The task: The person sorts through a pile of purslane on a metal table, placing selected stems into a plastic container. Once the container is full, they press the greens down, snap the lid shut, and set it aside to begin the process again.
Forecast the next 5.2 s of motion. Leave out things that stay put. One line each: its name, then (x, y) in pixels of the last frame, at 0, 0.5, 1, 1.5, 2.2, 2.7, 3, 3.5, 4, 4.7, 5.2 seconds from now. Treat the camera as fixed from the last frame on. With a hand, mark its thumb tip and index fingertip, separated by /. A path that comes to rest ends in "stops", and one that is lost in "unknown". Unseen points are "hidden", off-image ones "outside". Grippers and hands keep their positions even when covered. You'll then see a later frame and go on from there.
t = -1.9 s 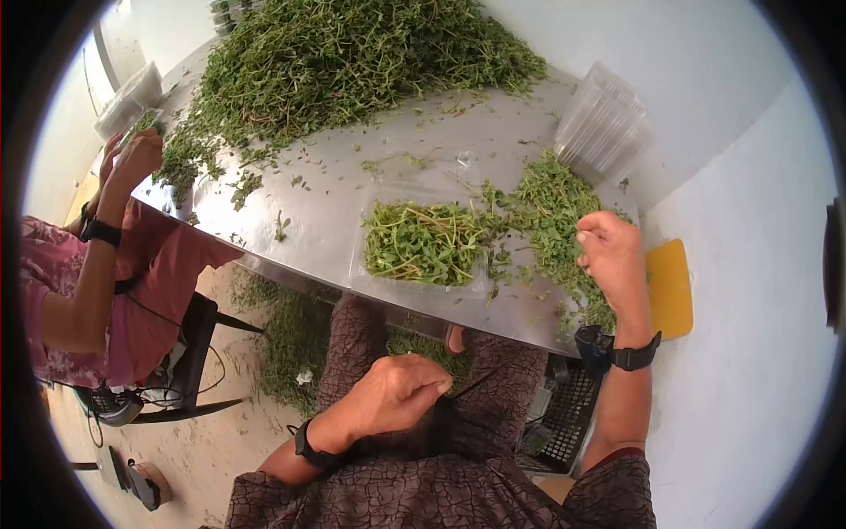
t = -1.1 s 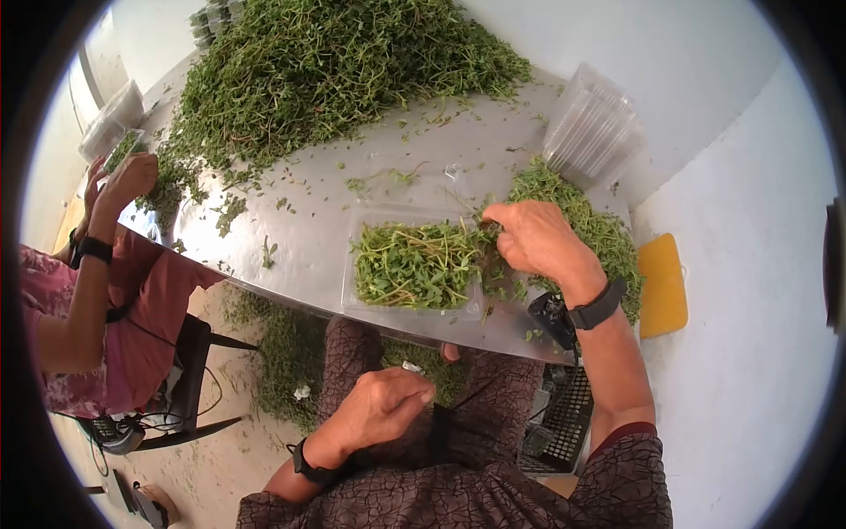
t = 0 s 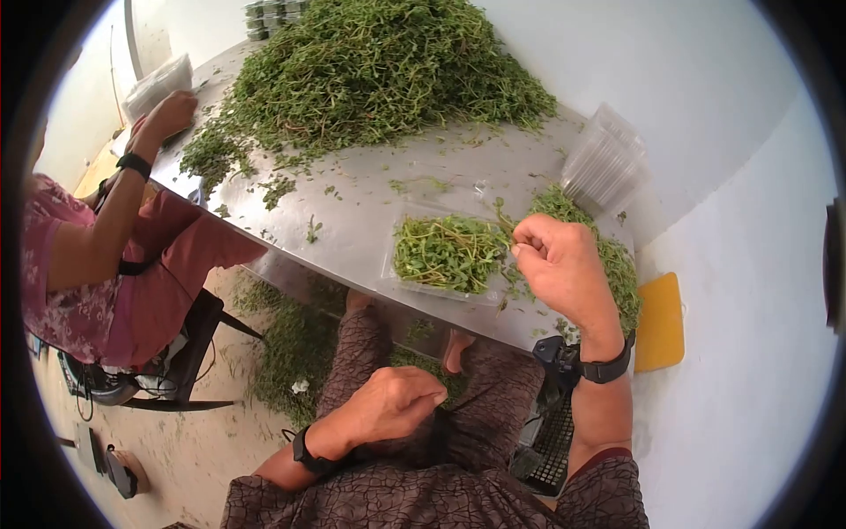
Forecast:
small purslane sprig: (504, 222) (474, 196) (437, 302) (452, 349) (455, 363) (457, 378) (472, 398) (501, 365) hidden hidden hidden
left hand: (434, 401)/(439, 394) (443, 379)/(446, 373) (425, 349)/(432, 309) (431, 347)/(433, 333) (443, 359)/(445, 336) (428, 389)/(448, 374) (452, 394)/(461, 387) (487, 362)/(493, 367) (448, 258)/(466, 238) (428, 385)/(428, 378) (401, 366)/(401, 362)
right hand: (522, 249)/(523, 248) (476, 223)/(475, 225) (468, 337)/(468, 331) (472, 378)/(474, 371) (473, 382)/(474, 372) (473, 387)/(469, 381) (494, 371)/(494, 368) (504, 370)/(498, 358) (509, 363)/(499, 355) (580, 267)/(580, 252) (544, 226)/(528, 215)

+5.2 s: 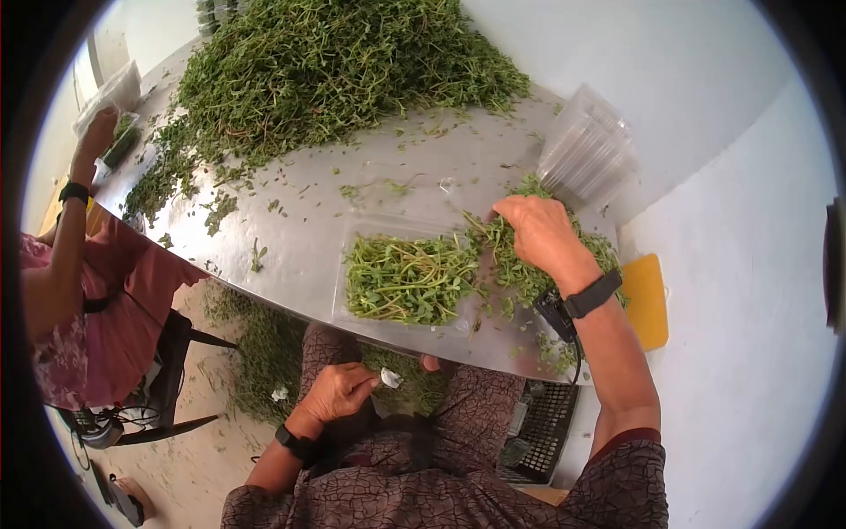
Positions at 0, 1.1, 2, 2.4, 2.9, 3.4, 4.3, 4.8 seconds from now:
clear clamshell container of purslane: (404, 275) (404, 275) (404, 275) (404, 275) (404, 275) (429, 278) (432, 293) (431, 287)
long pale purslane stem: hidden (423, 266) (368, 254) (368, 254) hidden hidden hidden hidden
left hand: (373, 384)/(373, 380) (378, 387)/(378, 382) (383, 390)/(380, 385) (380, 388)/(379, 386) (288, 286)/(311, 272) (342, 323)/(377, 324) (333, 286)/(331, 255) (331, 299)/(324, 259)
right hand: (520, 226)/(501, 215) (472, 221)/(459, 215) (465, 276)/(456, 252) (453, 299)/(441, 276) (449, 341)/(448, 321) (506, 314)/(498, 302) (497, 284)/(509, 257) (431, 341)/(445, 310)

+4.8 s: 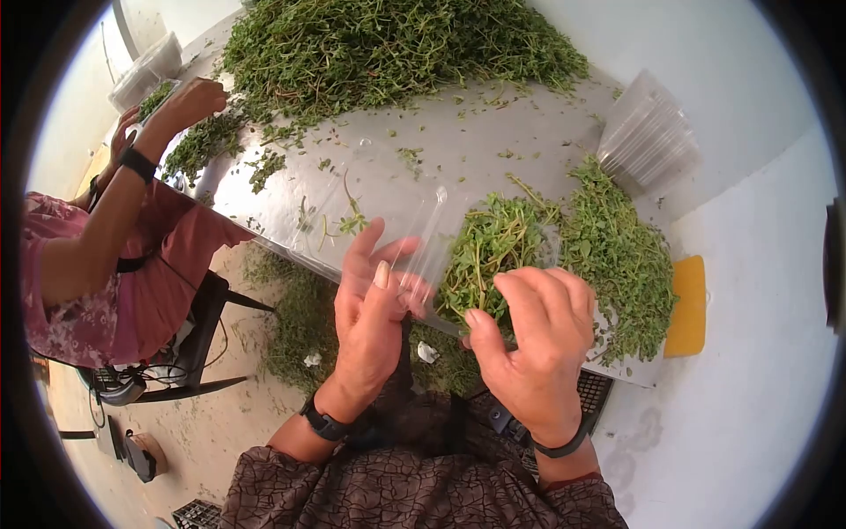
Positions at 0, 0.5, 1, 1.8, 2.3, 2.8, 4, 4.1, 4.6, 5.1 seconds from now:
clear clamshell container of purslane: (486, 259) (490, 262) (493, 264) (493, 256) (499, 250) (492, 262) (494, 268) (493, 268) (457, 260) (469, 248)
left hand: (382, 262)/(376, 221) (389, 268)/(384, 224) (390, 266)/(385, 225) (394, 272)/(382, 224) (401, 279)/(389, 225) (406, 278)/(387, 224) (429, 287)/(389, 221) (433, 281)/(387, 214) (383, 203)/(343, 163) (474, 347)/(471, 263)
right hand: (485, 316)/(505, 283) (516, 300)/(509, 282) (511, 279)/(511, 255) (470, 355)/(457, 315) (435, 350)/(453, 309) (496, 303)/(507, 252) (571, 263)/(577, 232) (557, 274)/(560, 245) (531, 318)/(536, 278) (512, 312)/(520, 249)

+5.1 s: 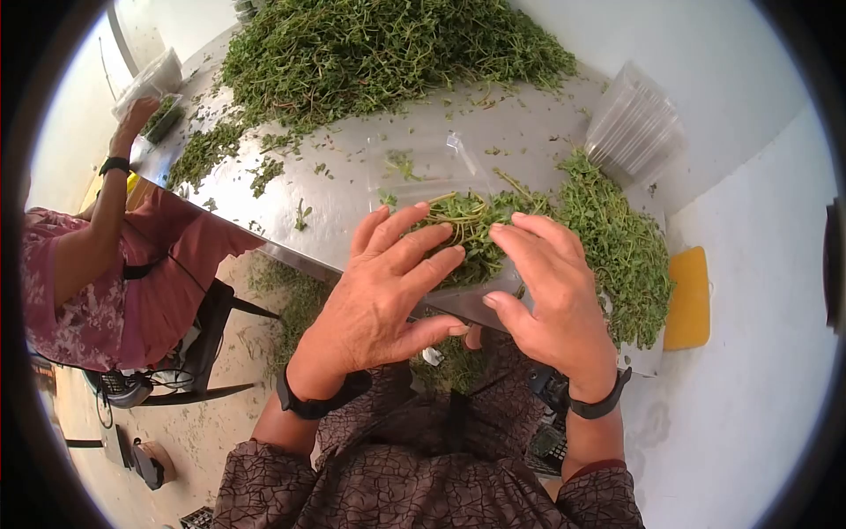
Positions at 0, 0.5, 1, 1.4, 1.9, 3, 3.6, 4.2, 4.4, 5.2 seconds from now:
left hand: (462, 333)/(456, 251) (460, 314)/(456, 245) (474, 319)/(465, 243) (468, 286)/(448, 233) (427, 293)/(431, 236) (455, 286)/(447, 241) (340, 273)/(388, 217) (440, 250)/(440, 233) (426, 255)/(440, 227) (422, 311)/(427, 253)
right hand: (499, 298)/(500, 234) (489, 296)/(487, 242) (481, 293)/(485, 222) (473, 301)/(477, 245) (514, 281)/(534, 218) (477, 266)/(489, 213) (470, 310)/(487, 244) (434, 325)/(444, 274) (463, 314)/(481, 256) (521, 273)/(535, 242)

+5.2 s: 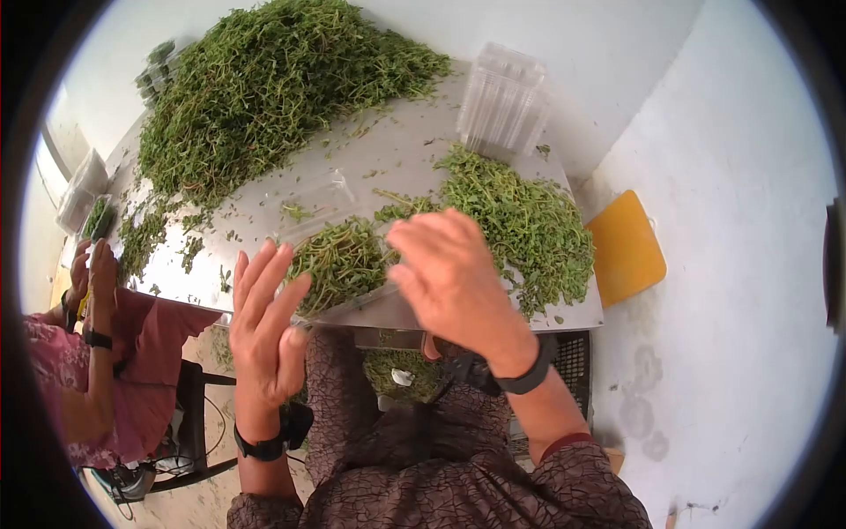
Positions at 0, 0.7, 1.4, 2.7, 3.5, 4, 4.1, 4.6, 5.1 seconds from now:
leafy bunch of purslane: hidden hidden (455, 198) (443, 204) (303, 270) (274, 280) stops
left hand: (302, 325)/(305, 280) (376, 382)/(375, 380) (375, 376)/(374, 373) (377, 373)/(373, 373) (375, 371)/(368, 374) (341, 367)/(343, 373) (298, 365)/(306, 367) (289, 338)/(270, 299) (309, 345)/(292, 306)
right hand: (395, 272)/(398, 241) (466, 213)/(478, 204) (459, 193)/(462, 193) (458, 194)/(457, 189) (315, 258)/(317, 250) (315, 288)/(297, 251) (320, 297)/(293, 260) (327, 325)/(308, 295) (315, 320)/(294, 278)

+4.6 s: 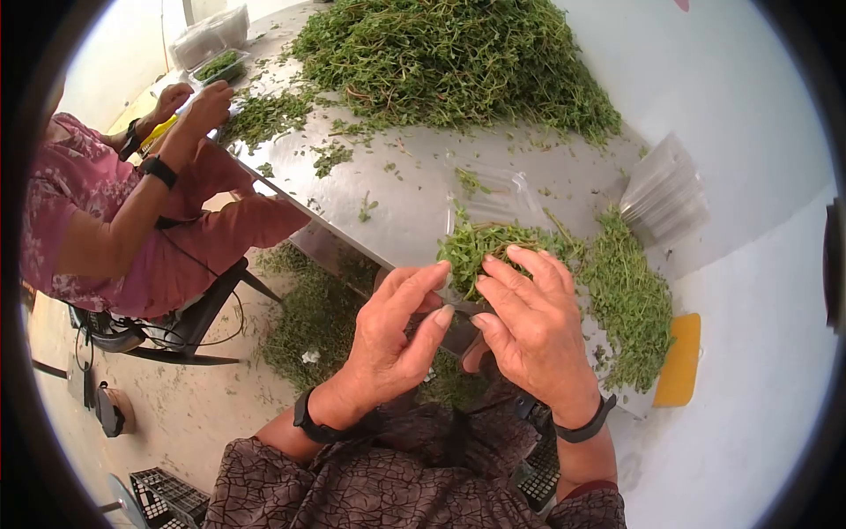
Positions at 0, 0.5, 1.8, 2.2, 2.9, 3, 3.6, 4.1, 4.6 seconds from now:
left hand: (440, 312)/(444, 265) (452, 327)/(468, 286) (448, 336)/(467, 294) (485, 333)/(497, 278) (469, 336)/(466, 286) (453, 371)/(448, 332) (430, 361)/(423, 361) (437, 362)/(424, 361) (442, 364)/(427, 364)
right hand: (484, 319)/(487, 283) (488, 311)/(494, 263) (512, 303)/(504, 234) (574, 326)/(566, 263) (657, 332)/(672, 309) (659, 337)/(670, 316) (654, 298)/(659, 292) (633, 274)/(644, 281) (647, 272)/(652, 275)

